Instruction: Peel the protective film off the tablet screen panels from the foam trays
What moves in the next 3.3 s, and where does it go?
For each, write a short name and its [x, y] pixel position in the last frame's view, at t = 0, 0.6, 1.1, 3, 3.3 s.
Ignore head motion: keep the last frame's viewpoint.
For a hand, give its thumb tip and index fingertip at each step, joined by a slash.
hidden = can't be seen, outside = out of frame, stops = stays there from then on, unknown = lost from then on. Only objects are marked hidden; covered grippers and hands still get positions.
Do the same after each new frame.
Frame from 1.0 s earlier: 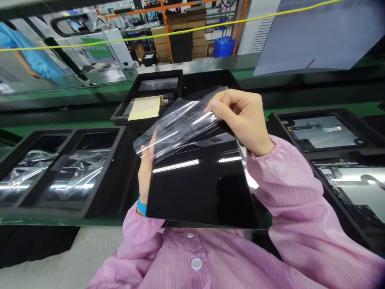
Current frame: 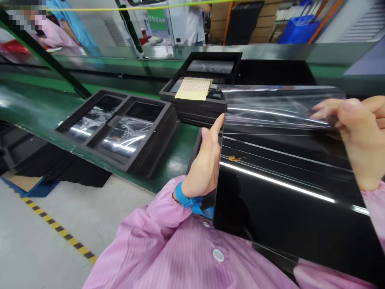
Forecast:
black tablet screen panel: [289, 181] [240, 174] [87, 66] [129, 130] [129, 130]
black tablet screen panel: [303, 192] [303, 192] [285, 189] [264, 170] [271, 180]
clear protective film: [280, 108] [237, 140] hidden hidden hidden
clear protective film: hidden hidden hidden [268, 166] [277, 171]
left hand: [193, 129]/[221, 110] [199, 125]/[216, 124] [115, 118]/[55, 32] [233, 169]/[231, 142] [241, 175]/[233, 146]
right hand: [340, 102]/[346, 128] [272, 133]/[276, 144] [260, 151]/[261, 156] [368, 88]/[309, 107] [350, 111]/[339, 102]

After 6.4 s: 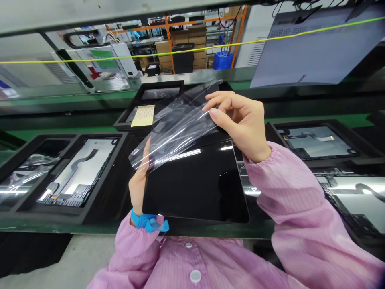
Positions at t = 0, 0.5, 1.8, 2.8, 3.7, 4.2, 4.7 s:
black tablet screen panel: [194, 161] [193, 160] [165, 182] [20, 166] [26, 168] stops
black tablet screen panel: hidden hidden hidden [241, 169] [217, 159] [241, 177] [220, 186]
clear protective film: [177, 128] [178, 128] [155, 147] hidden hidden hidden hidden
clear protective film: hidden hidden hidden hidden [198, 157] [192, 165] [186, 174]
left hand: [160, 159]/[149, 140] [142, 152]/[150, 134] [122, 172]/[129, 157] [40, 171]/[43, 156] [188, 181]/[168, 151] [186, 194]/[166, 151] [174, 186]/[159, 151]
right hand: [213, 109]/[222, 124] [212, 111]/[222, 122] [177, 137]/[180, 141] [229, 199]/[230, 203] [217, 111]/[214, 99] unknown

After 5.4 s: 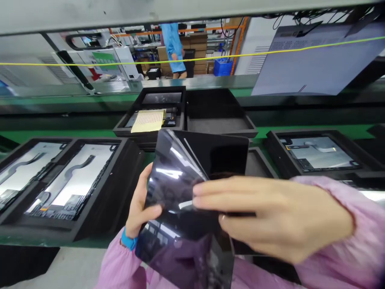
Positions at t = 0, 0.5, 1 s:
black tablet screen panel: [192, 209] [187, 175] [192, 170]
clear protective film: [180, 193] [166, 150] [172, 143]
left hand: [161, 196]/[154, 163] [155, 166]/[153, 151] [155, 165]/[153, 148]
right hand: [233, 232]/[224, 225] [205, 131]/[212, 143] [211, 128]/[215, 139]

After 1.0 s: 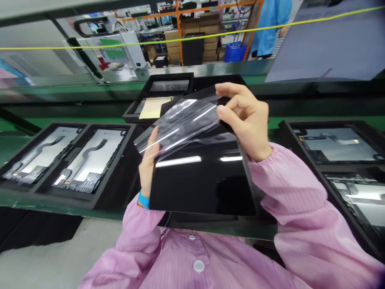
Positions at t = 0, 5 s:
black tablet screen panel: [199, 157] [247, 149]
clear protective film: [180, 124] [203, 120]
left hand: [164, 147]/[162, 130] [157, 142]/[175, 127]
right hand: [221, 109]/[225, 120] [240, 105]/[243, 116]

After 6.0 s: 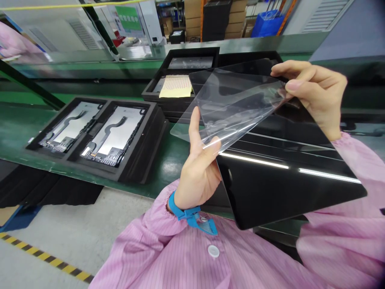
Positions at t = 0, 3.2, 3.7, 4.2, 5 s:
black tablet screen panel: hidden outside outside outside [238, 176]
black tablet screen panel: hidden outside outside outside [341, 181]
black foam tray: hidden outside outside outside [276, 186]
right hand: [287, 82]/[289, 99] outside unknown

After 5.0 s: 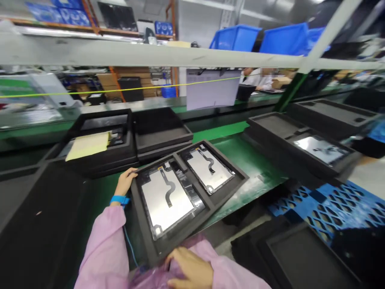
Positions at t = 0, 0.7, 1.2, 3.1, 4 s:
black tablet screen panel: [168, 197] [162, 207] [158, 203] [129, 230] [138, 199]
black tablet screen panel: [208, 168] [196, 171] stops
clear protective film: hidden hidden hidden [111, 223] [103, 178]
left hand: [140, 170]/[140, 171] [123, 212]/[124, 202] [124, 214]/[145, 211] [105, 239]/[97, 203] [95, 208]/[87, 190]
right hand: outside/[170, 272] [146, 177]/[149, 172] [140, 167]/[151, 167] [158, 239]/[131, 258] [142, 159]/[153, 166]

